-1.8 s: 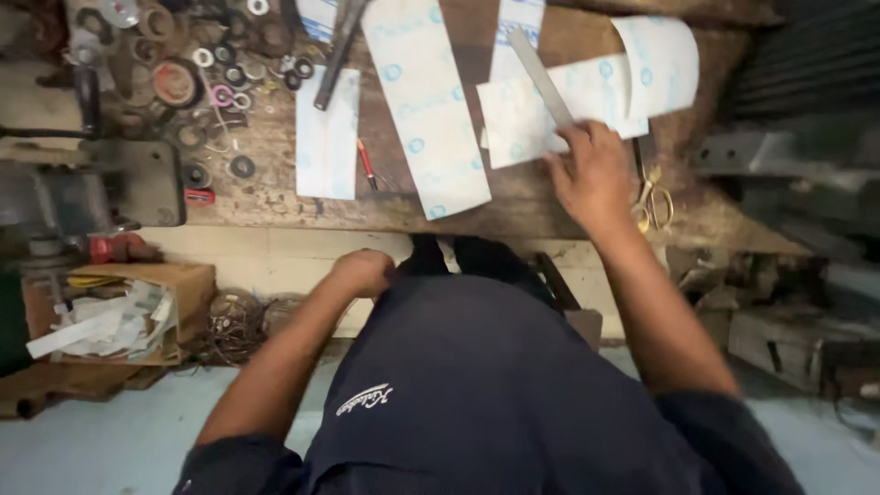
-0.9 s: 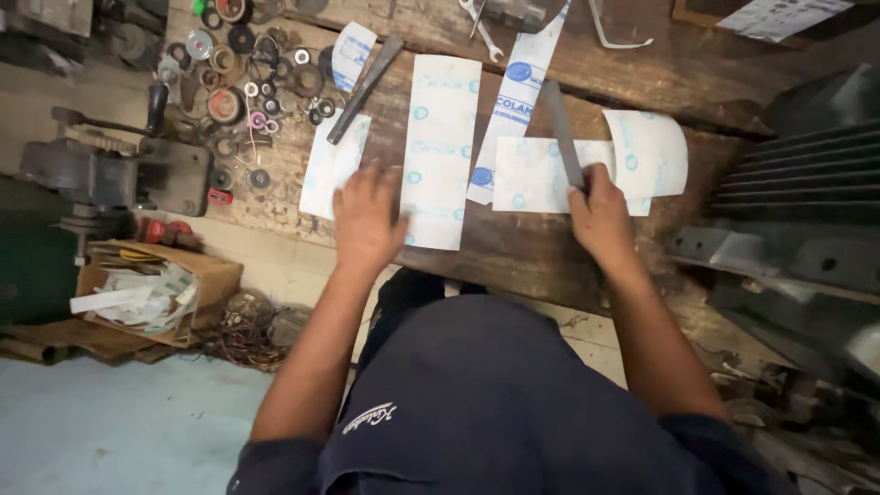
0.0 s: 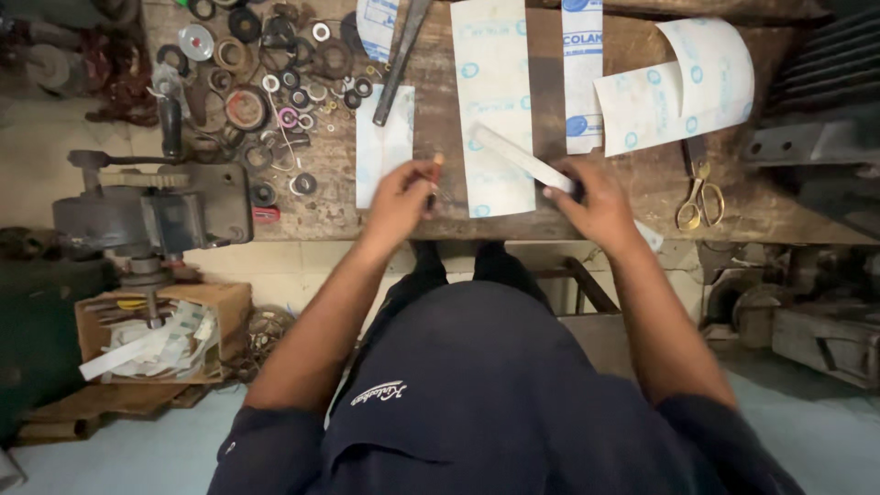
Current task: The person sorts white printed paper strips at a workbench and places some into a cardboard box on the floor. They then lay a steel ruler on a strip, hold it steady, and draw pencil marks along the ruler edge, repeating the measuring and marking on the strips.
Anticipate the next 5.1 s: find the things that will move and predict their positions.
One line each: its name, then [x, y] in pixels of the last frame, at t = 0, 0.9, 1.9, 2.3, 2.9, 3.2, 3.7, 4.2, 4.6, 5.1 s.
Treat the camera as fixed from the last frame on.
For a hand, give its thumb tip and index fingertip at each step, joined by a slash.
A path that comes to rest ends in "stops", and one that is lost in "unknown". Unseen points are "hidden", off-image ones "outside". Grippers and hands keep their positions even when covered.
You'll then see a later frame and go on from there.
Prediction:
steel ruler: [564, 183] [514, 224] [533, 198] [522, 187] [502, 155] [508, 160] [520, 146] [546, 175] [533, 179] [523, 179]
red pencil: [433, 182] [451, 220] [439, 170] [433, 186] [437, 228] [418, 262] [425, 228] [399, 177] [370, 178] [438, 219]
long wide white printed paper strip: [494, 104] [508, 171] [525, 152] [519, 131] [492, 135] [488, 148] [494, 154] [489, 124] [483, 120] [493, 161]
left hand: [432, 185]/[437, 170] [458, 244]/[456, 221] [451, 179]/[445, 175] [437, 183]/[441, 160] [436, 227]/[447, 214] [430, 257]/[422, 263] [446, 228]/[435, 243] [440, 180]/[412, 179] [414, 177]/[402, 171] [477, 224]/[475, 210]
right hand: [551, 192]/[561, 166] [507, 235]/[519, 229] [518, 191]/[525, 184] [522, 207]/[530, 164] [479, 164]/[494, 129] [488, 175]/[503, 126] [515, 177]/[522, 144] [539, 194]/[544, 161] [521, 193]/[530, 164] [511, 193]/[516, 167]

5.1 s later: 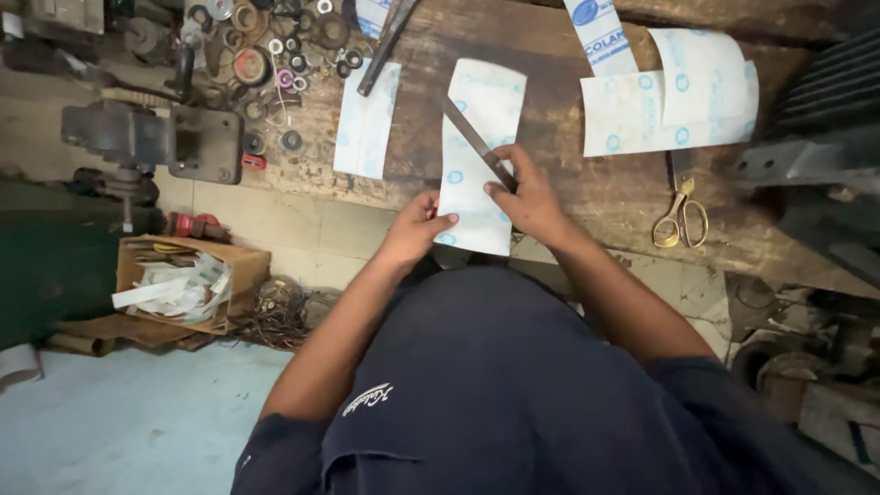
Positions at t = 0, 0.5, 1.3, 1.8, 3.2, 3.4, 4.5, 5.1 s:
steel ruler: [505, 176] [575, 51] [536, 52] [515, 106] [674, 95] [683, 127] [586, 194] [512, 158]
red pencil: [432, 210] [433, 226] [427, 125] hidden [551, 116] [579, 99] hidden [453, 208]
long wide white printed paper strip: [480, 155] [498, 161] [467, 174] [445, 178] [463, 124] stops
short curled printed paper piece: [701, 74] [701, 74] [701, 74] [701, 74] [697, 71] [676, 101] [633, 119] [633, 119]
medium white printed paper strip: [657, 113] [657, 113] [657, 113] [657, 113] [657, 113] [665, 112] [685, 110] [685, 110]
left hand: [455, 213]/[458, 201] [451, 231]/[448, 212] [466, 129]/[464, 111] [450, 136]/[445, 120] [577, 119]/[558, 114] [611, 115]/[585, 100] [458, 239]/[459, 188] [459, 213]/[447, 207]
right hand: [491, 188]/[498, 163] [545, 89]/[574, 49] [515, 126]/[533, 102] [492, 170]/[519, 145] [664, 128]/[692, 108] [658, 152]/[685, 137] [584, 205]/[596, 170] [509, 170]/[515, 145]

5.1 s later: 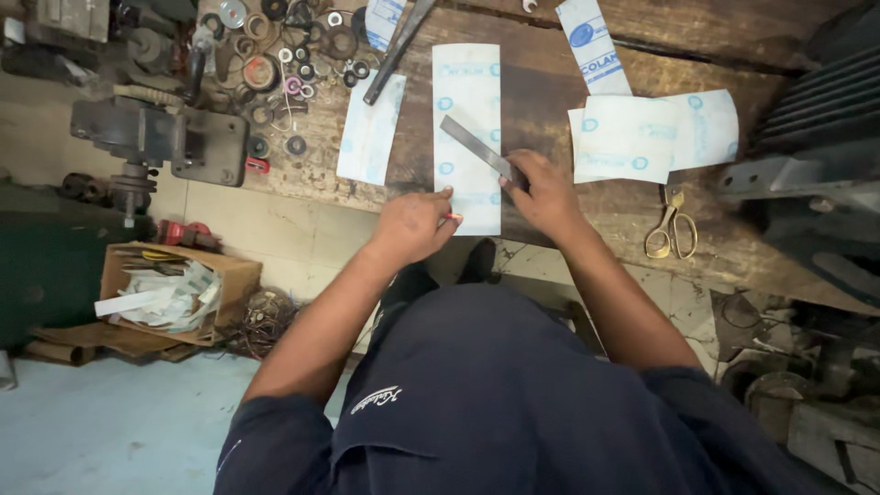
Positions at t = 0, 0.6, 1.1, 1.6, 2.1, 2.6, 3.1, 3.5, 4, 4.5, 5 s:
steel ruler: [509, 170] [510, 174] [516, 195] [489, 178] [490, 150] [491, 128] [506, 142] [518, 153] [502, 168] [560, 129] [496, 145]
red pencil: [451, 217] [440, 207] [433, 173] [435, 154] [428, 195] [392, 209] [293, 241] [268, 260] [263, 243] [330, 239] [268, 249]
long wide white printed paper strip: [466, 139] [472, 128] [466, 107] [496, 102] [468, 109] [468, 109] [468, 109] [468, 109] [468, 109] [468, 109] [341, 167]
left hand: [457, 222]/[445, 216] [438, 210]/[438, 197] [435, 183]/[433, 161] [438, 157]/[436, 148] [437, 192]/[439, 182] [406, 209]/[407, 214] [299, 237]/[307, 241] [267, 256]/[277, 253] [269, 245]/[285, 250] [331, 248]/[344, 250] [270, 235]/[303, 223]
right hand: [506, 182]/[512, 158] [500, 187]/[512, 162] [513, 211]/[509, 179] [492, 196]/[491, 168] [506, 177]/[500, 159] [448, 171]/[446, 133] [365, 130]/[361, 97] [459, 190]/[459, 163] [433, 206]/[436, 177] [474, 163]/[508, 139] [417, 238]/[396, 210]

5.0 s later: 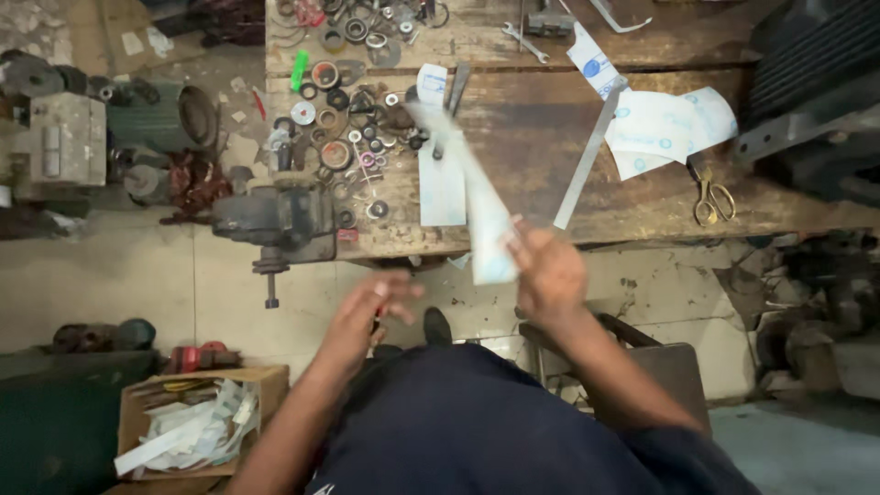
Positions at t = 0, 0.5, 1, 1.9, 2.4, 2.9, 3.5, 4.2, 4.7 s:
long wide white printed paper strip: [481, 199] [197, 277] outside [48, 451] [185, 486] outside [176, 494] [231, 479] [215, 478]
small square paper with teal print: hidden hidden hidden hidden hidden hidden [194, 448] [247, 452] [230, 455]
long narrow white paper offcut: [154, 448] [154, 448] hidden hidden hidden hidden [136, 482] [130, 484] [125, 460]
left hand: [381, 298]/[402, 282] [244, 327]/[230, 308] [64, 440]/[73, 452] [109, 426]/[116, 426] [205, 463]/[212, 471] [204, 478]/outside [189, 471]/[191, 472] [250, 454]/[262, 456] [232, 456]/[244, 456]
right hand: [526, 259]/[509, 235] [297, 264]/[268, 215] [73, 357]/[11, 350] [101, 402]/[108, 402] [170, 436]/[163, 450] unknown

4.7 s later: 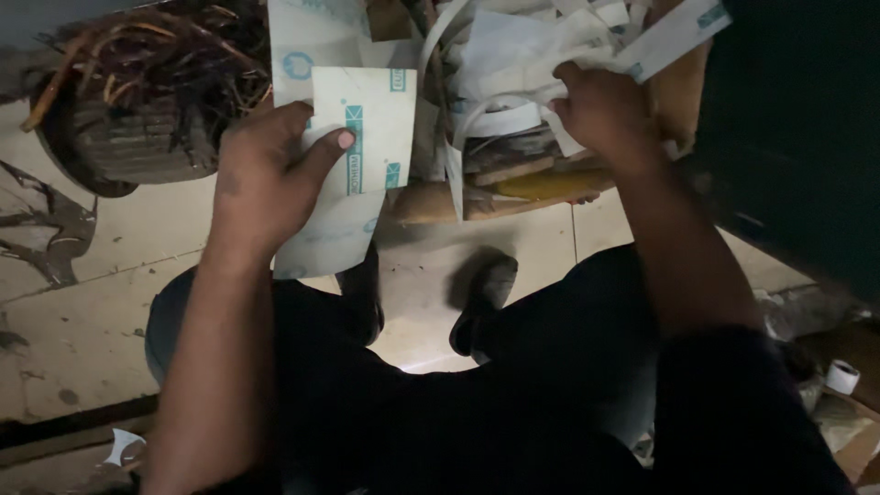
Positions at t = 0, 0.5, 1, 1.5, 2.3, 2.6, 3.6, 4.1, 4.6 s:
long wide white printed paper strip: [325, 131] [332, 111] [330, 118] [329, 119] [347, 112] [344, 107] [380, 117] [445, 120] [472, 118]
small square paper with teal print: [363, 129] [365, 113] [365, 116] [367, 115] [386, 112] [386, 107] [421, 112] [434, 187] [452, 206]
small plain white paper piece: hidden hidden hidden hidden hidden outside [557, 84] [554, 74] [554, 149]
left hand: [349, 137]/[324, 130] [356, 117]/[335, 107] [348, 126]/[323, 120] [352, 122]/[328, 112] [364, 121]/[348, 104] [368, 112]/[351, 102] [408, 114]/[397, 84] [415, 183]/[427, 150] [425, 205]/[429, 176]
right hand: [549, 100]/[558, 65] [522, 70]/outside [488, 73]/[489, 49] outside unknown

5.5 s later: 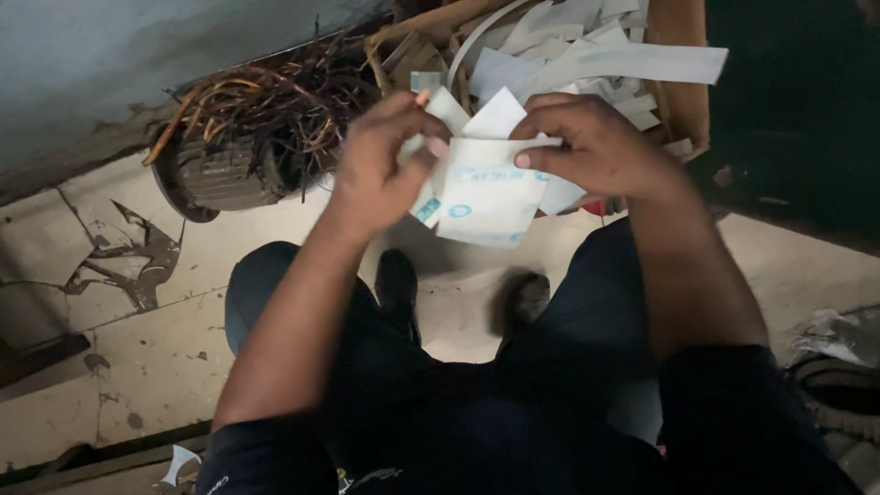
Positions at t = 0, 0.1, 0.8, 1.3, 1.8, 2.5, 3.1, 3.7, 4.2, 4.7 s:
red pencil: [422, 98] [437, 108] [411, 98] [399, 90] [399, 92] [237, 195] hidden hidden hidden hidden
long wide white printed paper strip: [492, 190] [497, 189] [463, 179] [461, 179] [471, 171] [510, 283] outside [695, 183] hidden outside
small square paper with teal print: [432, 158] [439, 172] [422, 173] [416, 165] [415, 170] [362, 330] hidden hidden hidden hidden
small plain white paper piece: [529, 135] [515, 126] [585, 137] [561, 129] [538, 99] [577, 53] hidden hidden hidden hidden
left hand: [437, 144]/[446, 132] [461, 159]/[455, 145] [446, 143]/[431, 135] [448, 129]/[430, 119] [454, 120]/[434, 116] [329, 254]/[326, 233] unknown
right hand: [517, 166]/[512, 154] [512, 159]/[504, 144] [583, 89]/[590, 81] [553, 103]/[560, 49] [518, 100]/[542, 95] [529, 277]/[497, 213] unknown

